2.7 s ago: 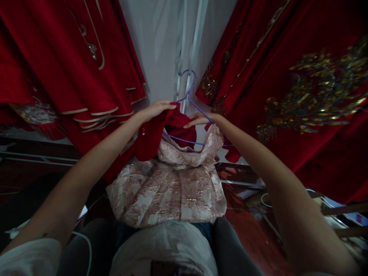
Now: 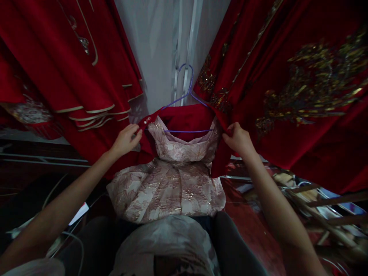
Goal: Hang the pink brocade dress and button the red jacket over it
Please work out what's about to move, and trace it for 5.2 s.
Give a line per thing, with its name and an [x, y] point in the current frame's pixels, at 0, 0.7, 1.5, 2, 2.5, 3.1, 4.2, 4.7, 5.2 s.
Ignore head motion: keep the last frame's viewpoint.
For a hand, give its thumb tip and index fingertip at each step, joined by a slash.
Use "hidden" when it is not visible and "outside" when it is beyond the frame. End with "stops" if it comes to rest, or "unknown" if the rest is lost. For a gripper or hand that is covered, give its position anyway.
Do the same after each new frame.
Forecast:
red jacket with jeweled clasps: [184, 120] [180, 129] [180, 129] [180, 129] [179, 128] [181, 126] [183, 141] [182, 125] [181, 127]
left hand: [141, 133]/[139, 137] [186, 146]/[184, 148] [181, 144]/[181, 138] [183, 138]/[185, 138] [184, 138]/[185, 139] [188, 136]/[188, 138] [187, 132]/[186, 132] [188, 136]/[189, 133] [183, 138]/[183, 136]
right hand: [224, 134]/[227, 130] [189, 138]/[193, 138] [188, 136]/[188, 133] [188, 136]/[187, 132] [188, 136]/[187, 131] [191, 135]/[189, 128] [190, 131]/[188, 126] [187, 141]/[190, 121] [186, 146]/[191, 129]

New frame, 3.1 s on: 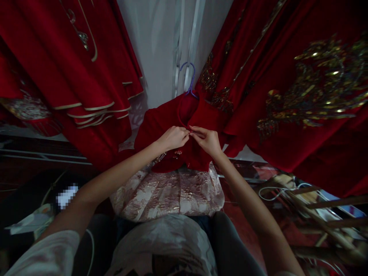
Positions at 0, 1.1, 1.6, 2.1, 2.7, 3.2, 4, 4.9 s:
red jacket with jeweled clasps: [181, 125] [183, 141] [182, 124] [181, 126] [181, 128] [181, 132] [178, 135] [178, 131]
left hand: [188, 136]/[188, 138] [187, 132]/[186, 132] [188, 135]/[189, 133] [183, 138]/[183, 135] [184, 143]/[188, 137] [186, 138]/[197, 142] [171, 146]/[168, 141] [167, 140]/[167, 139]
right hand: [192, 134]/[189, 127] [190, 131]/[189, 126] [187, 141]/[191, 120] [186, 146]/[191, 128] [190, 150]/[196, 130] [202, 144]/[203, 136] [183, 156]/[186, 152] [171, 144]/[176, 141]

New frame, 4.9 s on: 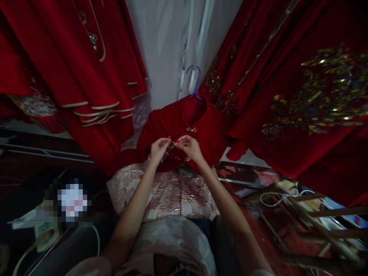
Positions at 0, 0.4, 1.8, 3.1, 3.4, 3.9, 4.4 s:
left hand: [171, 141]/[170, 140] [170, 140]/[171, 138] [177, 167]/[180, 163] [177, 160]/[179, 159] stops
right hand: [174, 145]/[179, 143] [173, 140]/[175, 139] [184, 166]/[185, 161] [184, 160]/[184, 159] [183, 159]/[183, 159] stops

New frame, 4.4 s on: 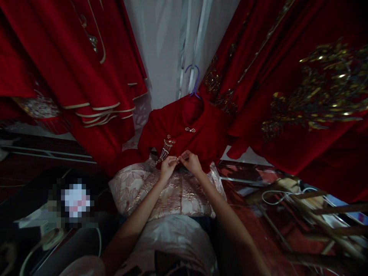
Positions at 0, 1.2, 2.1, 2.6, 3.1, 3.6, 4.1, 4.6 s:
red jacket with jeweled clasps: [183, 136] [184, 137] [185, 134] [190, 140] [190, 141] [190, 139] [189, 120] [190, 116]
left hand: [178, 160]/[177, 158] [172, 148]/[173, 147] [188, 141]/[188, 141] [193, 134]/[194, 130] [194, 133]/[194, 134] [193, 130]/[193, 130] [176, 131]/[176, 129] [172, 124]/[161, 114]
right hand: [181, 158]/[181, 157] [188, 167]/[189, 166] [193, 173]/[192, 171] [195, 174]/[194, 172] [195, 157]/[193, 157] [196, 146]/[194, 143] [187, 131]/[206, 124] [214, 114]/[222, 113]

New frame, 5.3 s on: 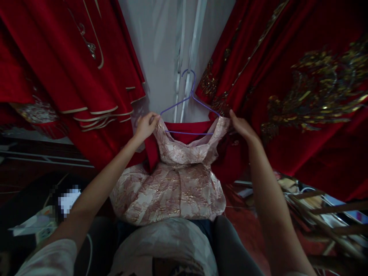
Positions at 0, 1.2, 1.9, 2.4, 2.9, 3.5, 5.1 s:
red jacket with jeweled clasps: [187, 132] [161, 150] stops
pink brocade dress: [175, 179] [174, 180] [175, 187] [176, 188] [176, 188] [175, 187] [177, 179]
left hand: [160, 117]/[159, 118] [146, 126]/[146, 130] [187, 142]/[187, 143] [179, 143]/[179, 145] [186, 146]/[185, 147] [179, 139]/[180, 142] unknown
right hand: [230, 112]/[225, 122] [235, 124]/[233, 125] [234, 135]/[231, 135] [245, 136]/[243, 136] [243, 128]/[241, 128] [216, 120]/[216, 119] [218, 119]/[218, 118]

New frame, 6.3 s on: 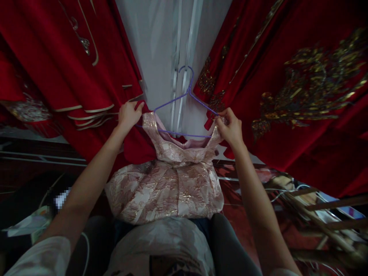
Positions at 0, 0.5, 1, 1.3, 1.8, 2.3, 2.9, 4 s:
red jacket with jeweled clasps: [138, 140] [157, 145] [176, 138] [177, 137] [169, 134] [168, 129] [173, 124] [174, 123]
pink brocade dress: [173, 178] [178, 182] [177, 187] [175, 186] [171, 184] stops
left hand: [144, 104]/[140, 111] [168, 99]/[167, 110] [187, 110]/[183, 105] [178, 101]/[175, 103] [176, 101]/[174, 102] [173, 107]/[174, 110] [162, 115]/[168, 103] [158, 117]/[164, 108]
right hand: [218, 119]/[217, 117] [215, 121]/[215, 119] [211, 114]/[212, 122] [210, 117]/[212, 124] [185, 126]/[185, 125] [187, 130]/[187, 131] [198, 114]/[203, 111] [205, 115]/[206, 113]

